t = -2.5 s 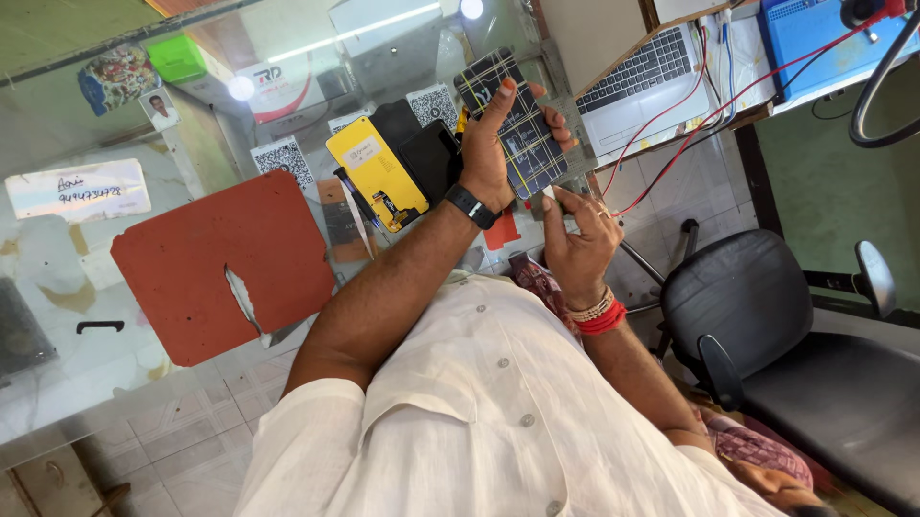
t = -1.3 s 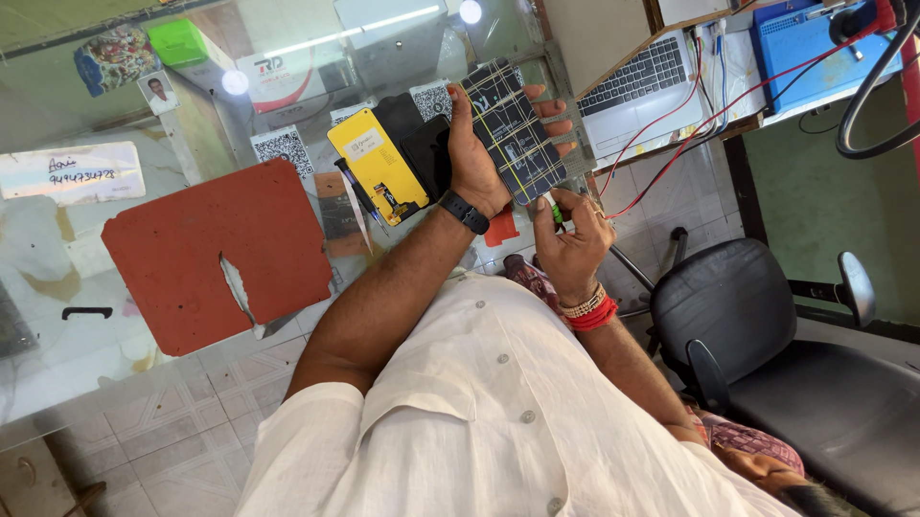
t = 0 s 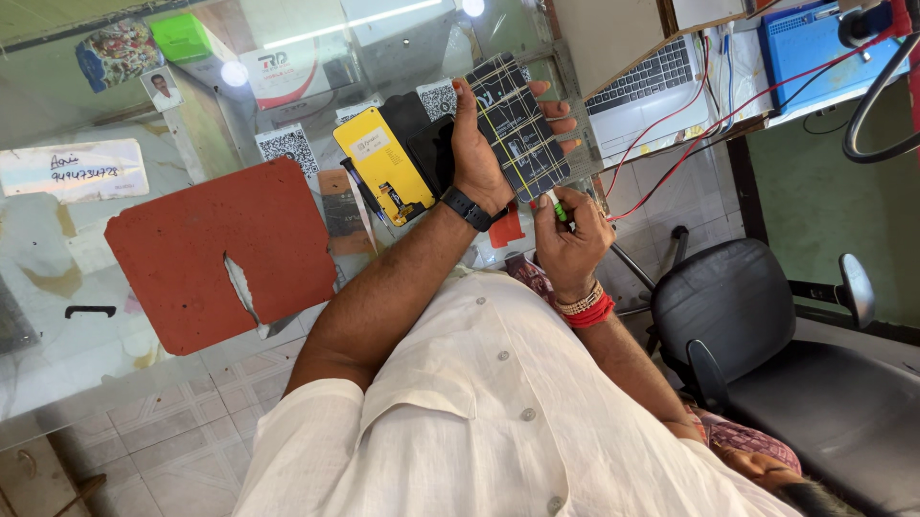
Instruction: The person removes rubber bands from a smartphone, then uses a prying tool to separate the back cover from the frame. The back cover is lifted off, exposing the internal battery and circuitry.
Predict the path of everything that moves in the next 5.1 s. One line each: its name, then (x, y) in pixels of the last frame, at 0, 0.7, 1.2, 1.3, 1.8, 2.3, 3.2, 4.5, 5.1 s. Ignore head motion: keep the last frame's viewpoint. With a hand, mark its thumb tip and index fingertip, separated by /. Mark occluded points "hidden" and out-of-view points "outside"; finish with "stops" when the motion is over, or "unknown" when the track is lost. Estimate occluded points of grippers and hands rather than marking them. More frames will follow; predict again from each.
yellow rubber band: (500, 138) (498, 146) (498, 152) (497, 152) (502, 149) (508, 147) (501, 156) (511, 156) (508, 142)

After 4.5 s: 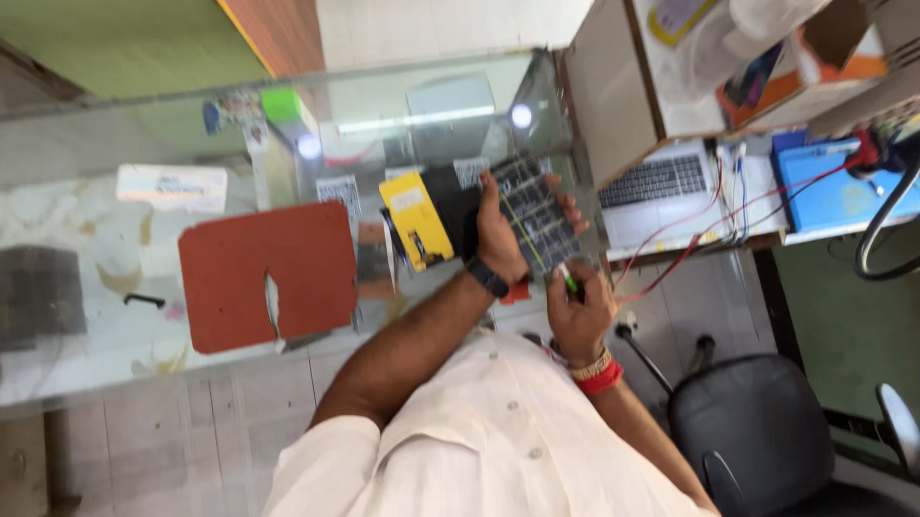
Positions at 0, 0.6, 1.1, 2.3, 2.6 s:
black smartphone: (533, 214) (531, 204) (535, 207) (594, 227) (573, 219)
red cable with green and white plug: (569, 280) (566, 276) (564, 273) (591, 304) hidden
yellow rubber band: (519, 225) (517, 212) (520, 216) (608, 222) (562, 221)
left hand: (479, 176)/(553, 181) (464, 172)/(554, 159) (477, 176)/(558, 166) (524, 198)/(556, 191) (435, 237)/(445, 204)
right hand: (558, 273)/(570, 268) (553, 267)/(566, 263) (549, 265)/(585, 246) (613, 259)/(569, 239) (557, 251)/(602, 223)

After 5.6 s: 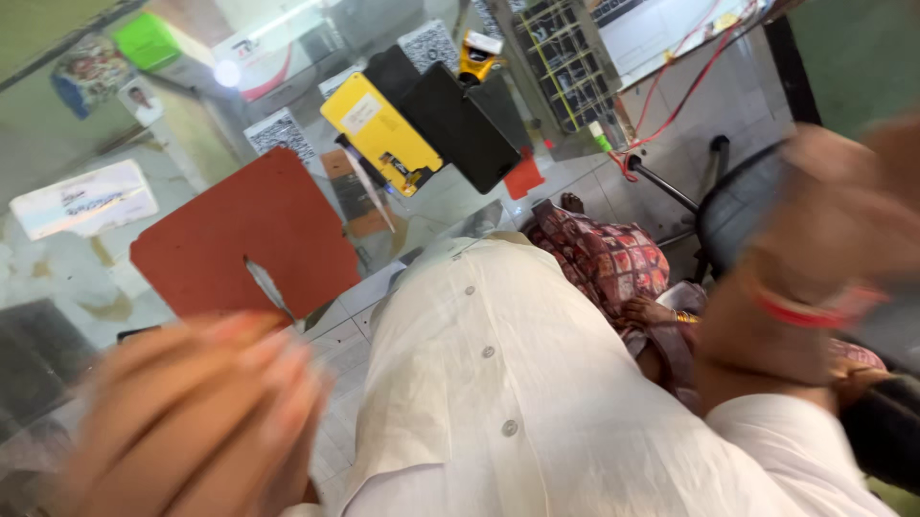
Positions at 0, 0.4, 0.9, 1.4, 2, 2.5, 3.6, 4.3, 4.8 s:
black smartphone: (568, 68) (568, 68) (568, 68) (584, 40) (540, 49) (517, 38) (352, 153) (221, 278) (215, 281)
red cable with green and white plug: (601, 138) (606, 129) (618, 120) (636, 108) (586, 135) (587, 142) (581, 212) (458, 261) (492, 267)
yellow rubber band: (552, 75) (552, 75) (552, 75) (564, 49) (518, 62) (495, 49) (376, 131) (235, 256) (238, 266)
left hand: (290, 337)/(293, 328) (500, 271)/(492, 261) (576, 113)/(548, 90) (584, 59)/(575, 40) (560, 62)/(543, 37) (544, 60)/(519, 24) (282, 183)/(393, 106) (153, 315)/(210, 244) (122, 315)/(222, 237)
right hand: (729, 110)/(770, 90) (592, 129)/(607, 121) (602, 113)/(617, 108) (615, 102)/(633, 96) (574, 126)/(586, 120) (572, 133)/(584, 129) (562, 197)/(572, 200) (451, 251)/(453, 241) (491, 252)/(493, 255)

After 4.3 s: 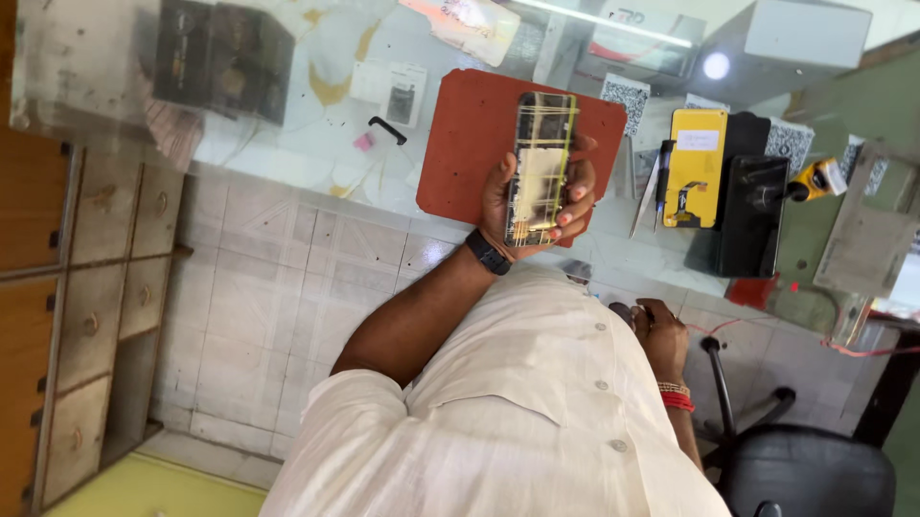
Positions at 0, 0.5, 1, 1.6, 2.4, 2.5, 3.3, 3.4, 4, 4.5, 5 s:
black smartphone: (540, 169) (537, 166) (545, 155) (562, 188) (558, 193) (557, 189) (537, 166) (536, 166) (534, 145) (546, 140) (542, 149)
red cable with green and white plug: (640, 314) (717, 353) (658, 341) (630, 322) (624, 326) stops
yellow rubber band: (563, 165) (561, 172) (568, 162) (585, 195) (581, 202) (580, 197) (558, 171) (556, 170) (527, 148) (524, 138) (520, 142)
left hand: (502, 153)/(591, 146) (495, 134)/(607, 149) (516, 117)/(600, 119) (539, 162)/(597, 175) (534, 164)/(597, 179) (532, 158)/(595, 177) (494, 114)/(569, 140) (491, 114)/(567, 139) (537, 142)/(547, 116) (546, 149)/(542, 118) (548, 162)/(545, 119)
right hand: (634, 301)/(640, 294) (706, 338)/(700, 340) (650, 326)/(656, 331) (631, 312)/(630, 305) (619, 313)/(627, 309) (623, 310)/(636, 307) (604, 302)/(612, 304) (602, 301)/(611, 305) (599, 289)/(610, 298) (601, 291)/(615, 301) (597, 299)/(613, 304)

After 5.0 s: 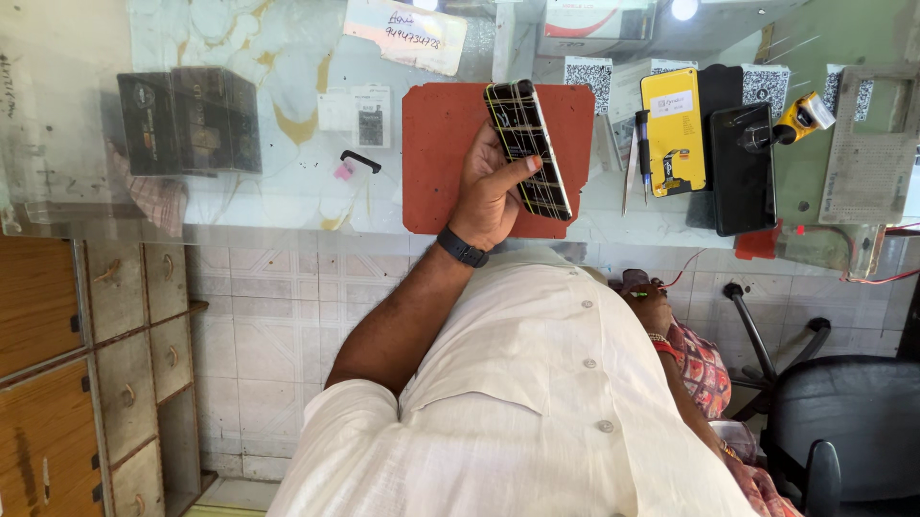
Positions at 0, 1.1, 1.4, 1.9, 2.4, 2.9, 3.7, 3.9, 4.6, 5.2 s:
black smartphone: (528, 149) (566, 168) (568, 168) (556, 165) (534, 190) (544, 201) (483, 170) (448, 162) (431, 140) (364, 106)
red cable with green and white plug: (640, 293) (677, 308) (685, 309) (677, 294) (703, 281) hidden hidden hidden hidden hidden
yellow rubber band: (505, 146) (563, 176) (562, 171) (539, 166) (528, 216) (537, 190) (462, 179) (428, 166) (425, 119) (515, 204)
left hand: (536, 161)/(524, 119) (561, 171)/(576, 131) (565, 170)/(578, 131) (548, 163)/(549, 136) (531, 188)/(521, 160) (545, 200)/(540, 165) (415, 165)/(407, 93) (433, 177)/(441, 130) (450, 152)/(443, 135) (374, 105)/(361, 88)
right hand: (612, 275)/(629, 277) (663, 302)/(675, 301) (672, 301)/(683, 298) (664, 281)/(665, 276) (680, 259)/(691, 265) (635, 317)/(630, 308) (504, 203)/(526, 200) (476, 193)/(496, 189) (470, 154)/(477, 151) (533, 174)/(534, 171)

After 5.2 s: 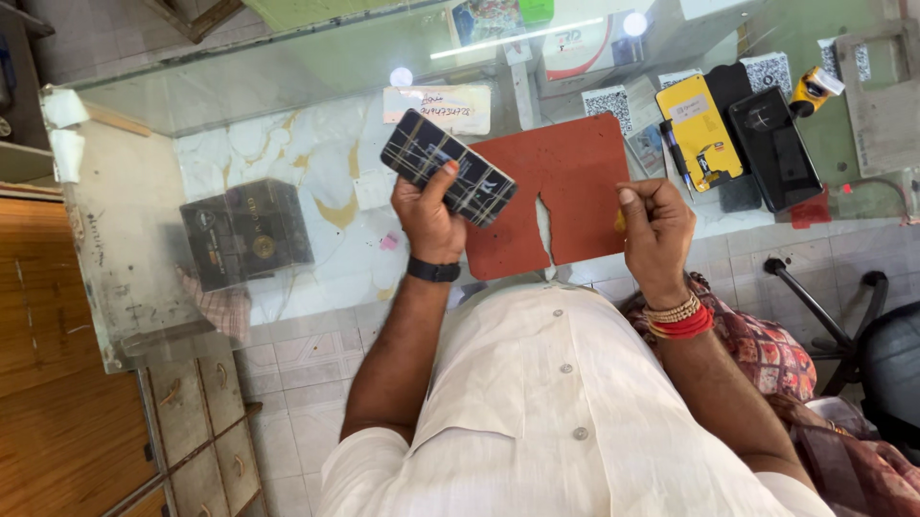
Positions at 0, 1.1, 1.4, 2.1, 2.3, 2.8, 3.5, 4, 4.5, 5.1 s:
black smartphone: (448, 169) (556, 199) (556, 200) (553, 206) (552, 206) (552, 215) (560, 227) (556, 224) (560, 208) (537, 198)
yellow rubber band: (620, 220) (606, 181) (602, 168) stops
beige rubber band: hidden hidden hidden (568, 190) (566, 191) (575, 192) (589, 193) (583, 198) (582, 199) (569, 212)
left hand: (457, 167)/(443, 155) (505, 209)/(508, 161) (560, 218)/(568, 202) (556, 215)/(563, 198) (554, 213)/(562, 197) (537, 210)/(564, 196) (542, 213)/(576, 205) (563, 217)/(572, 189) (563, 216)/(564, 174) (543, 195)/(541, 168)
right hand: (618, 191)/(617, 189) (608, 199)/(610, 180) (597, 165)/(601, 141) (576, 193)/(577, 188) (571, 194)/(579, 187) (584, 185)/(587, 180) (599, 180)/(606, 178) (594, 185)/(608, 182) (595, 184)/(594, 190) (581, 196)/(586, 203)

